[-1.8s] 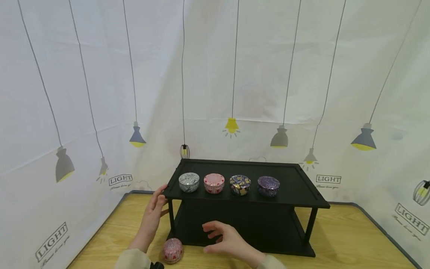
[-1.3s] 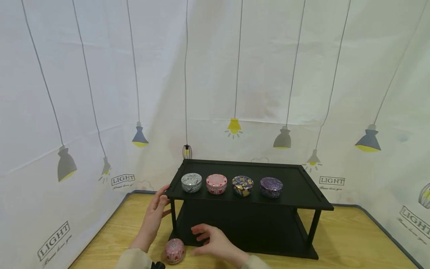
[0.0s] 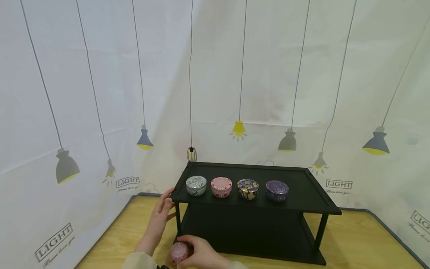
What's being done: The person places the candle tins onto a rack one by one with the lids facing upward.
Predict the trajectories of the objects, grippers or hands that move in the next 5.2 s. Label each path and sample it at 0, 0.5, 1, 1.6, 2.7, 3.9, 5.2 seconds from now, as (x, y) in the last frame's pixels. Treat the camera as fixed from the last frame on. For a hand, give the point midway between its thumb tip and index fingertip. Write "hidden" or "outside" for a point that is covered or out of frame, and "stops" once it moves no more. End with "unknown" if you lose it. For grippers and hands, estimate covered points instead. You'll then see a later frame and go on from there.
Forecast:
pink patterned candle tin: (179, 253) (179, 253) (179, 253) (182, 254) (188, 253) (189, 246) (188, 243)
right hand: (180, 245) (178, 245) (177, 246) (180, 249) (187, 245) (190, 239) (189, 236)

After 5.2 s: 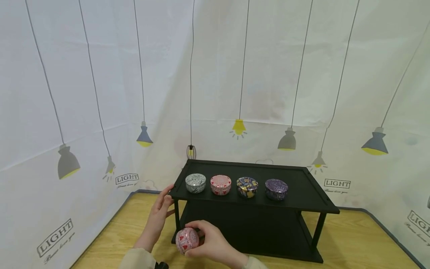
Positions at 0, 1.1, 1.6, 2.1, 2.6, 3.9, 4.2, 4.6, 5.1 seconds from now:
pink patterned candle tin: (187, 240) (190, 238) (190, 238) (192, 238) (194, 238) (198, 235) (199, 236) (201, 235) (204, 233)
right hand: (188, 233) (191, 230) (191, 229) (192, 230) (193, 232) (198, 229) (199, 228) (201, 227) (204, 226)

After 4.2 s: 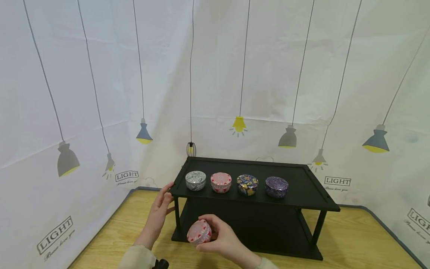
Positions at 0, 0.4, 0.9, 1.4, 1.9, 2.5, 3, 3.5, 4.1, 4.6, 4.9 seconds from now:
pink patterned candle tin: (200, 233) (201, 232) (205, 231) (207, 231) (210, 229) (214, 228) (218, 229) (224, 229) (229, 228) (236, 228) (242, 226)
right hand: (199, 226) (201, 225) (204, 224) (207, 223) (210, 221) (212, 221) (216, 221) (222, 222) (227, 221) (234, 220) (239, 219)

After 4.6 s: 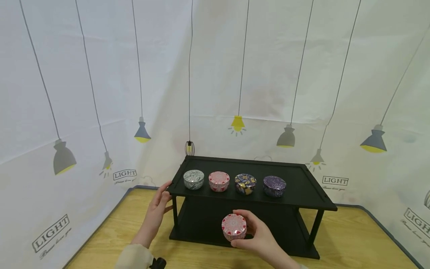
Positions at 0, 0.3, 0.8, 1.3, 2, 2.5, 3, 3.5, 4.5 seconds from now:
pink patterned candle tin: (234, 227) (240, 225) (246, 222) (253, 220) (262, 215) (271, 211) (279, 208) (287, 205) (295, 200)
right hand: (231, 219) (237, 218) (242, 215) (249, 213) (258, 208) (267, 205) (274, 201) (281, 199) (290, 195)

